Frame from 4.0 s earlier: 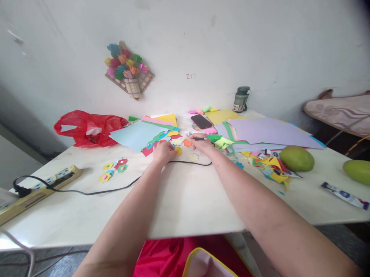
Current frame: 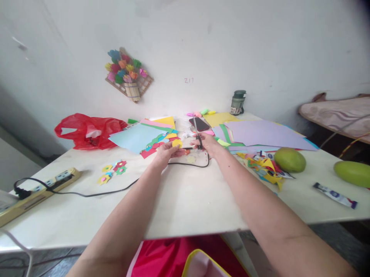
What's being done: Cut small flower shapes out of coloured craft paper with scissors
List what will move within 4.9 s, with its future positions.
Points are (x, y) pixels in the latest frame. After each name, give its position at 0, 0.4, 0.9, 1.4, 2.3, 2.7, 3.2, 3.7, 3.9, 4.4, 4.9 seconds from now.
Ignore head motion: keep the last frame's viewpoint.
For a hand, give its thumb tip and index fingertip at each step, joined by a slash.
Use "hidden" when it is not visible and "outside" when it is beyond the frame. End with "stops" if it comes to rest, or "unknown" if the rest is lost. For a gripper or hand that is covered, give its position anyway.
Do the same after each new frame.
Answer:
small yellow paper piece: (176, 143) (182, 148) (181, 145) (180, 144) (181, 147) (174, 142) stops
black-handled scissors: (198, 136) (192, 138) (191, 139) (190, 139) (191, 139) (191, 141) (189, 147) stops
left hand: (181, 145)/(180, 146) (186, 152)/(185, 153) (183, 148)/(181, 148) (183, 148)/(181, 147) (184, 150)/(183, 150) (179, 143)/(177, 144) (176, 143)/(176, 143) stops
right hand: (190, 140)/(194, 137) (185, 144)/(188, 139) (184, 144)/(188, 138) (184, 144)/(187, 138) (186, 144)/(187, 138) (185, 142)/(188, 144) (183, 150)/(188, 153) (185, 152)/(188, 154) (185, 153)/(188, 155) (186, 153)/(188, 155) (190, 153)/(189, 154)

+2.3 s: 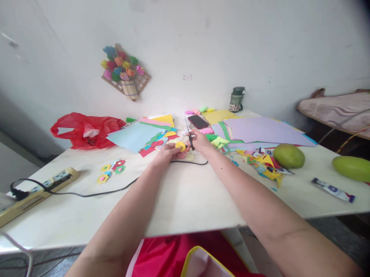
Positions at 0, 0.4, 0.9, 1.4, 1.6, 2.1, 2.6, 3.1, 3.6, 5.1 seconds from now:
small yellow paper piece: (180, 145) (173, 140) (172, 139) (172, 141) (173, 141) (173, 142) (173, 141) (173, 141) (172, 142) (171, 145)
black-handled scissors: (190, 137) (190, 139) (188, 145) (189, 146) (189, 147) (189, 147) (189, 147) (189, 147) (189, 147) (184, 147)
left hand: (183, 148)/(182, 148) (178, 141)/(176, 142) (175, 141)/(174, 141) (176, 142)/(175, 142) (176, 142)/(175, 143) (176, 143)/(177, 142) (175, 143)/(176, 142) (175, 143)/(176, 142) (175, 143)/(175, 142) (174, 147)/(175, 146)
right hand: (184, 142)/(186, 135) (183, 140)/(187, 142) (182, 148)/(187, 151) (184, 150)/(187, 152) (184, 151)/(187, 153) (185, 151)/(187, 153) (189, 151)/(188, 152) (190, 151)/(189, 152) (187, 151)/(187, 152) (183, 159)/(186, 150)

